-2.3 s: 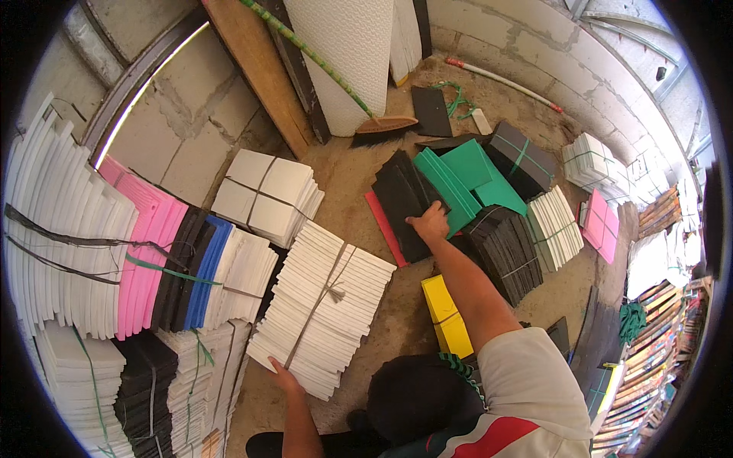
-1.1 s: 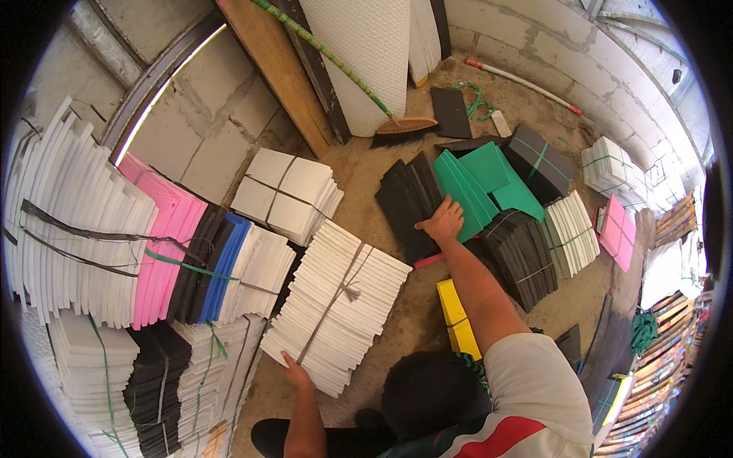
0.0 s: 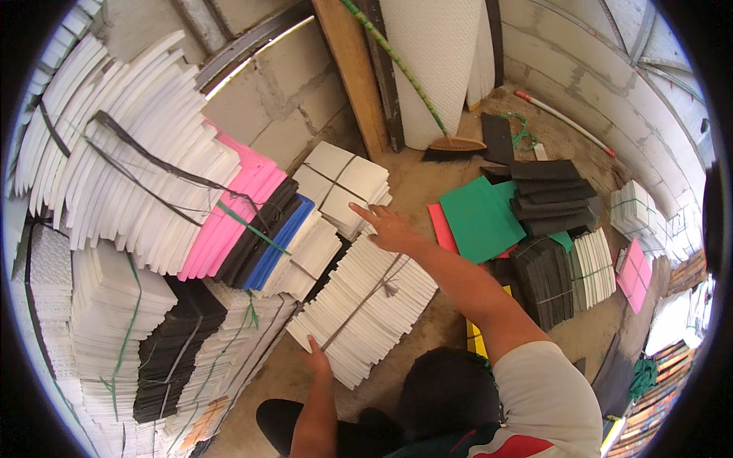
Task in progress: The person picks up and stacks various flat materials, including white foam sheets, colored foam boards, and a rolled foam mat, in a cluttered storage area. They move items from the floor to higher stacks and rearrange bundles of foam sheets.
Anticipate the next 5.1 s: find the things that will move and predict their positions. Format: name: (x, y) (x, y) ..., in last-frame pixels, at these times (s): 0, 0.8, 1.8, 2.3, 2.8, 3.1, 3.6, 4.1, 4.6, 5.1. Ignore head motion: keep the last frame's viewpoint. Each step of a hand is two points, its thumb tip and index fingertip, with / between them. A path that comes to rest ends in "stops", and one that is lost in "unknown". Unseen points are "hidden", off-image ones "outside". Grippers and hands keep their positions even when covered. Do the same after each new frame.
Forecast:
white foam sheet bundle with brown strap: (363, 307) (375, 318) hidden hidden hidden hidden hidden (193, 383) (270, 353) (294, 302)
left hand: (310, 337)/(307, 344) (326, 360)/(317, 360) (120, 49)/(150, 93) (164, 44)/(169, 88) outside/(133, 32) unknown
right hand: (377, 239)/(365, 202) (458, 247)/(467, 218) unknown

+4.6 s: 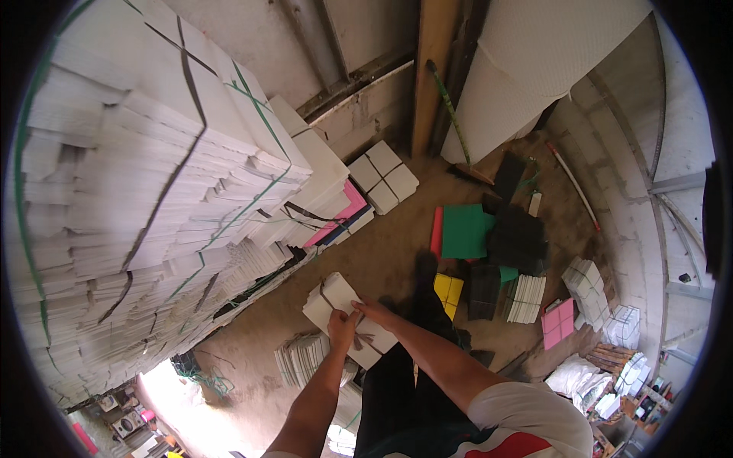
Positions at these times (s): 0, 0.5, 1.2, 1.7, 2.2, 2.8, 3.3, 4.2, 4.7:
white foam sheet bundle with brown strap: (349, 319) (353, 290) (363, 283) (363, 283) hidden hidden hidden hidden hidden
long wooden plank with dark beam: (442, 69) (442, 69) (442, 69) (442, 69) outside outside outside hidden hidden
broom with green handle: (451, 118) (451, 118) (451, 118) (451, 118) (459, 134) (481, 110) (509, 79) (642, 203) (638, 188)
left hand: (356, 311)/(347, 318) (339, 287)/(341, 296) (398, 221)/(395, 223) (414, 101)/(406, 102) (412, 27)/(387, 19) outside/(396, 1) (406, 28)/(379, 29) (675, 128)/(667, 113) (672, 136)/(666, 130)
right hand: (351, 301)/(352, 296) (369, 298)/(375, 290) (426, 196)/(436, 192) (426, 117)/(435, 105) (421, 94)/(427, 88) outside outside unknown

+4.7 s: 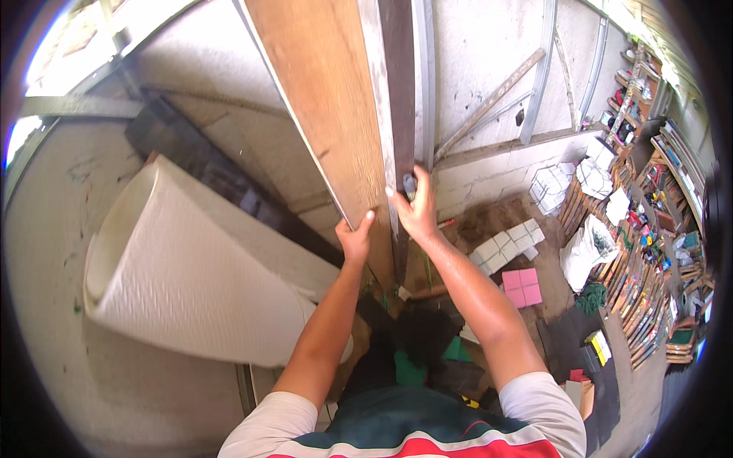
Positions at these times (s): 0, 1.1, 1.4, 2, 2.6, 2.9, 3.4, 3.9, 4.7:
long wooden plank with dark beam: (349, 120) (414, 87) (423, 80) (416, 102) (424, 143) stops
broom with green handle: (412, 258) (428, 203) (432, 197) (420, 211) (392, 209) (390, 211) (394, 212) (405, 197) (405, 197)
left hand: (370, 212)/(365, 208) (412, 163)/(411, 167) (416, 153)/(419, 157) (408, 156)/(402, 156) (400, 216)/(397, 214) (392, 206)/(388, 208) (395, 200)/(390, 202) (409, 191)/(407, 191) (382, 249)/(378, 250)
right hand: (391, 191)/(411, 168) (421, 146)/(439, 133) (427, 141)/(446, 130) (427, 161)/(440, 159) (387, 186)/(399, 186) (390, 202)/(403, 198) (397, 224)/(408, 221) (405, 233)/(414, 230) (396, 243)/(405, 236)

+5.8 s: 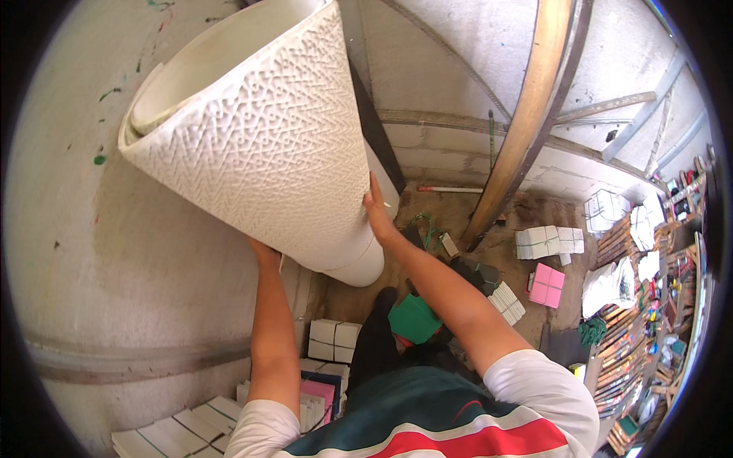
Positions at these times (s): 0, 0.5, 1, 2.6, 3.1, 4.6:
rolled white textured foam mat: (275, 155) (320, 141) (415, 117) (455, 92) (451, 98) (449, 168)
left hand: (246, 217)/(257, 205) (283, 238)/(297, 211) (367, 196)/(375, 173) (441, 137)/(412, 118) (448, 159)/(415, 138) (429, 383)/(431, 374)
right hand: (364, 192)/(371, 174) (434, 196)/(423, 181) (531, 190)/(516, 170) (510, 118)/(504, 125) (514, 141)/(509, 143) (419, 402)/(414, 407)

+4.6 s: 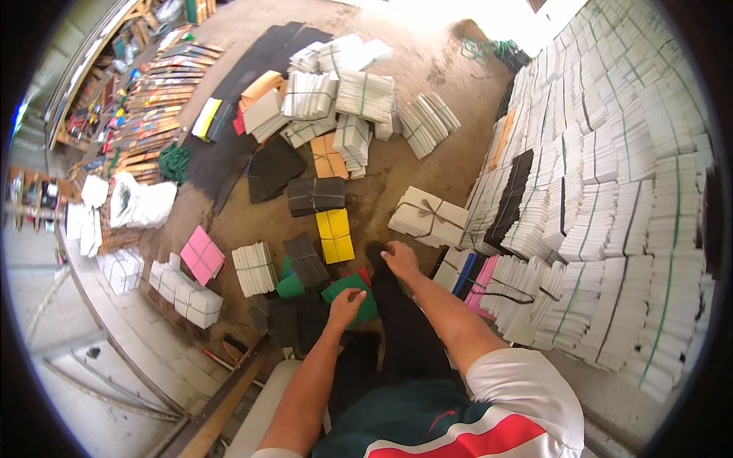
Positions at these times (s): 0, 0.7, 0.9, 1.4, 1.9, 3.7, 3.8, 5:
white foam sheet bundle with brown strap: (429, 216) (428, 217) (426, 223) (406, 253) (386, 322) (422, 390) (422, 390) (416, 357)
right hand: (383, 254)/(391, 242) (421, 236)/(425, 226) (420, 241)/(420, 236) (405, 248)/(411, 244) (404, 310)/(406, 309) (398, 401)/(394, 397) (400, 400)/(395, 396) (389, 380)/(380, 382)

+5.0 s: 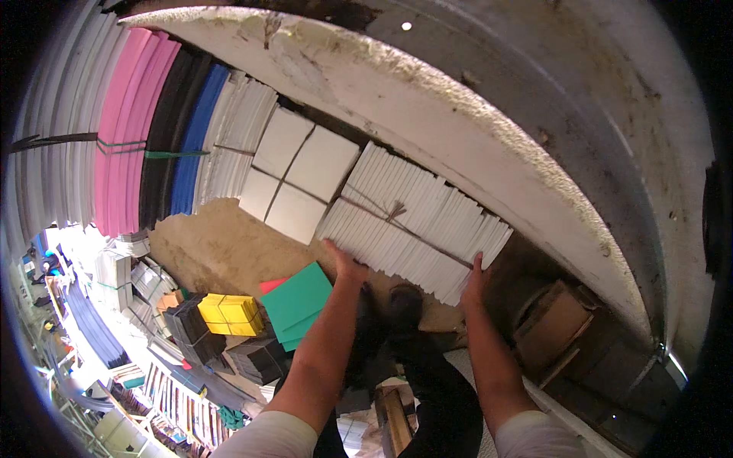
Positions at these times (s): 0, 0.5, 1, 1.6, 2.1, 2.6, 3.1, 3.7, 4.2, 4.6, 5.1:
left hand: (325, 240)/(346, 239) (304, 211)/(298, 215) (309, 221)/(309, 223) (300, 318)/(318, 319) (214, 362)/(231, 348) (207, 393)/(227, 386) (129, 372)/(145, 364) (112, 317)/(125, 315) (90, 275)/(102, 276) (97, 233)/(106, 234) (106, 222)/(115, 225)
right hand: (483, 255)/(490, 259) (476, 253)/(495, 254) (454, 265)/(474, 247) (300, 332)/(312, 294) (217, 377)/(216, 334) (159, 363)/(160, 330) (108, 303)/(114, 277) (88, 261)/(94, 243) (84, 226)/(91, 215) (104, 200)/(108, 192) (126, 197)/(130, 193)

